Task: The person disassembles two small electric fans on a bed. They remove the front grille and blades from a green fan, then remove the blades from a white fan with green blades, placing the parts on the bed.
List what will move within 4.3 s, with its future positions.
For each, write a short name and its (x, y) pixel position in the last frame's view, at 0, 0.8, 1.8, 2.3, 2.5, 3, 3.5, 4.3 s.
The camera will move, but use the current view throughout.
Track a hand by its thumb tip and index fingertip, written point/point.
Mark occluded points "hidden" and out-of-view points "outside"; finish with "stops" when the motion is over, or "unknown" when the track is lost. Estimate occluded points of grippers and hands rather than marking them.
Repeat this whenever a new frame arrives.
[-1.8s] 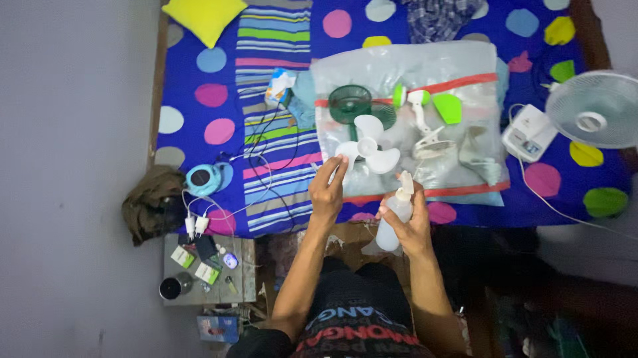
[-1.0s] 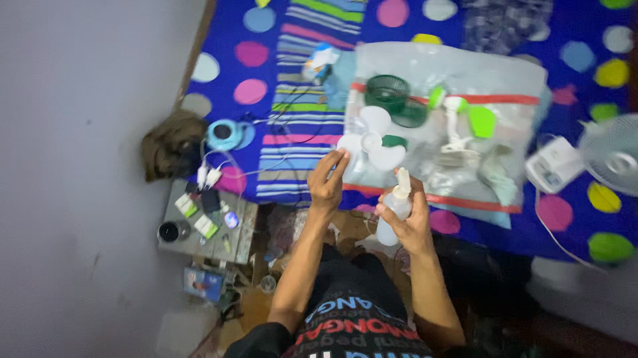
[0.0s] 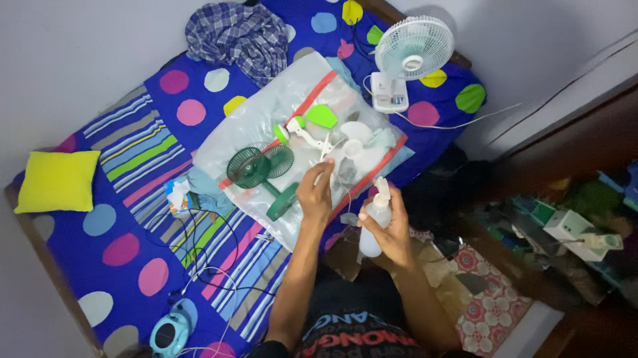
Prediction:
white three-blade fan propeller: (353, 148) (244, 152) (284, 125) (294, 141) (293, 156) (287, 173) (312, 158) (329, 147)
pale cleaning cloth: (382, 139) (359, 124) (360, 107) (339, 144) (330, 174) (338, 216) (354, 197) (364, 175)
left hand: (328, 173)/(331, 162) (258, 173)/(254, 176) (305, 142)/(299, 142) (313, 166)/(307, 162) (312, 185)/(305, 180) (306, 201)/(304, 201) (339, 183)/(316, 173) (348, 166)/(337, 163)
right hand: (360, 215)/(375, 184) (349, 140)/(369, 123) (356, 102)/(357, 94) (346, 134)/(340, 132) (326, 171)/(325, 163) (322, 193)/(324, 186) (335, 164)/(339, 152) (354, 144)/(356, 144)

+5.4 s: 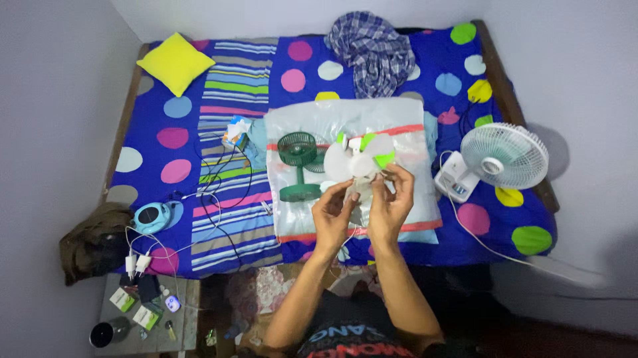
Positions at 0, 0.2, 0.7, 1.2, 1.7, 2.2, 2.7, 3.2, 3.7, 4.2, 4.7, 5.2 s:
white three-blade fan propeller: (361, 164) (355, 164) (355, 168) (344, 176) (339, 190) (310, 187) (314, 182) (349, 178) (373, 165) (373, 174) (345, 168) (321, 157)
pale cleaning cloth: (363, 197) (363, 196) (359, 198) (344, 220) (344, 217) (314, 224) (333, 203) (358, 208) (389, 182) (386, 196) (355, 189) (329, 184)
left hand: (356, 196)/(352, 182) (355, 195)/(351, 182) (358, 205)/(352, 189) (341, 202)/(337, 191) (344, 214)/(346, 207) (302, 217)/(293, 180) (289, 193)/(291, 182) (357, 211)/(356, 197) (371, 186)/(372, 180) (372, 194)/(365, 182) (347, 195)/(346, 181) (321, 183)/(332, 184)
right hand: (377, 178)/(387, 171) (378, 173)/(379, 178) (370, 181)/(371, 186) (355, 190)/(356, 185) (355, 186)/(357, 187) (328, 183)/(337, 185) (321, 195)/(334, 177) (379, 177)/(376, 190) (391, 183)/(396, 164) (394, 176)/(397, 180) (364, 174)/(369, 170) (338, 169)/(342, 162)

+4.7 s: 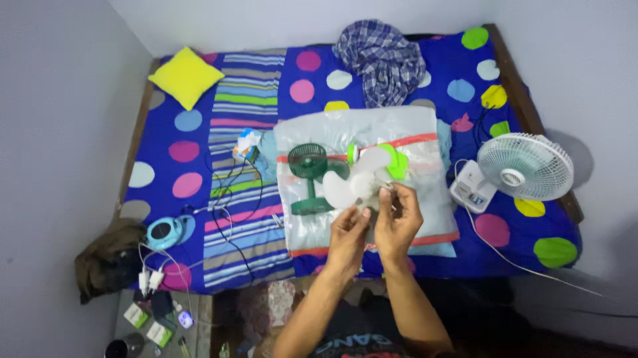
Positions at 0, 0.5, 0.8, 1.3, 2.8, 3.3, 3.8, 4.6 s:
white three-blade fan propeller: (363, 184) (338, 173) (353, 166) (354, 165) (360, 189) (351, 181) (360, 181) (352, 177)
pale cleaning cloth: (373, 206) (346, 201) (352, 196) (360, 192) (374, 195) (359, 206) (365, 238) (360, 242)
left hand: (364, 211)/(363, 196) (338, 199)/(348, 199) (336, 192)/(344, 184) (356, 219)/(357, 210) (358, 214)/(356, 203) (347, 199)/(348, 198) (361, 207)/(364, 202) (362, 220)/(358, 210)
right hand: (382, 190)/(388, 186) (356, 186)/(360, 178) (369, 184)/(372, 175) (373, 171)/(377, 170) (386, 180)/(386, 197) (369, 199)/(372, 198) (377, 201)/(384, 190) (358, 193)/(366, 190)

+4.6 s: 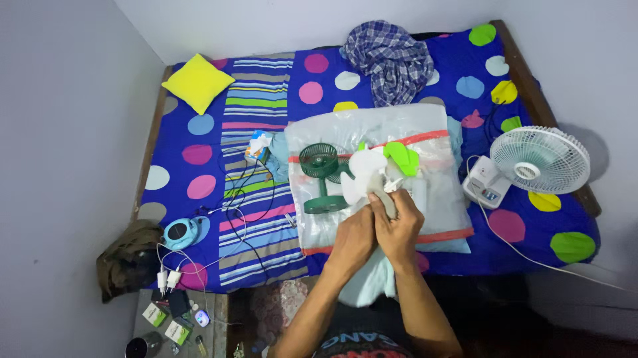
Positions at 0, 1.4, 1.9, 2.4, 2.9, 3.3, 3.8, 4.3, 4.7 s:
white three-blade fan propeller: (365, 179) (354, 184) (362, 204) (356, 202) (353, 186) (351, 185) (351, 192) (369, 187) (351, 183)
pale cleaning cloth: (376, 244) (370, 212) (383, 233) (394, 200) (355, 235) (367, 195) (361, 178) (365, 197) (369, 190)
left hand: (376, 221)/(371, 212) (336, 197)/(337, 192) (350, 210)/(348, 187) (346, 205)/(342, 191) (338, 203)/(342, 192) (344, 210)/(341, 193) (352, 217)/(357, 199) (326, 215)/(348, 201) (337, 214)/(349, 195)
right hand: (372, 194)/(380, 192) (379, 200)/(385, 188) (391, 200)/(392, 203) (414, 193)/(417, 185) (359, 205)/(353, 187) (357, 206)/(351, 194) (345, 209)/(349, 176) (349, 217)/(343, 208) (346, 215)/(345, 188)

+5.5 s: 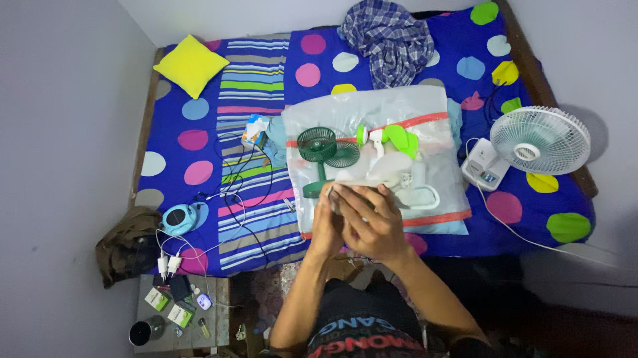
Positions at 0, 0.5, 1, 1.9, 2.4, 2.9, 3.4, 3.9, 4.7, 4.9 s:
white three-blade fan propeller: (343, 181) (340, 188) (358, 194) (353, 175) (355, 174) (363, 180) (364, 194) (367, 202) (353, 188) (348, 182)
pale cleaning cloth: (361, 189) (366, 189) (372, 198) (380, 172) (381, 198) (388, 202) (398, 202) (384, 216) (397, 191) (393, 203)
left hand: (324, 197)/(345, 182) (336, 200)/(334, 181) (351, 207)/(351, 183) (340, 198)/(342, 179) (340, 196)/(345, 179) (342, 198)/(348, 186) (340, 201)/(347, 189) (339, 206)/(345, 195) (334, 197)/(342, 180) (330, 195)/(335, 177)
right hand: (348, 213)/(339, 194) (354, 216)/(347, 190) (366, 187)/(378, 177) (364, 195)/(365, 177) (383, 181)/(392, 176) (387, 190)/(383, 171) (442, 175)/(423, 167) (383, 185)/(386, 165) (421, 174)/(413, 177) (402, 199)/(397, 194)

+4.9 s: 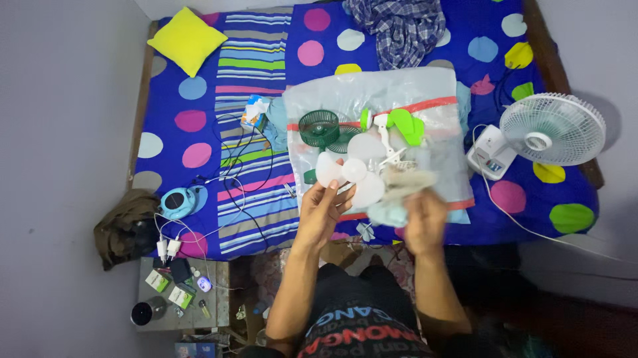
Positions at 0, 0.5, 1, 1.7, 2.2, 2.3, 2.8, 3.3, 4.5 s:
white three-blade fan propeller: (354, 170) (345, 165) (359, 170) (365, 162) (369, 158) (366, 160) (374, 144) (368, 154) (364, 161)
pale cleaning cloth: (401, 193) (365, 181) (372, 181) (365, 186) (363, 191) (362, 192) (371, 181) (359, 196) (363, 197)
left hand: (335, 182)/(340, 164) (336, 185)/(333, 163) (345, 185)/(350, 171) (368, 196)/(354, 171) (347, 180)/(349, 183) (344, 178)/(349, 187) (352, 186)/(351, 174) (342, 179)/(344, 183) (355, 188)/(354, 182)
right hand: (410, 189)/(405, 184) (356, 195)/(358, 174) (375, 178)/(379, 159) (375, 179)/(373, 176) (373, 175)/(377, 178) (375, 174)/(377, 180) (374, 174)/(386, 156) (382, 172)/(387, 162) (366, 192)/(372, 173)

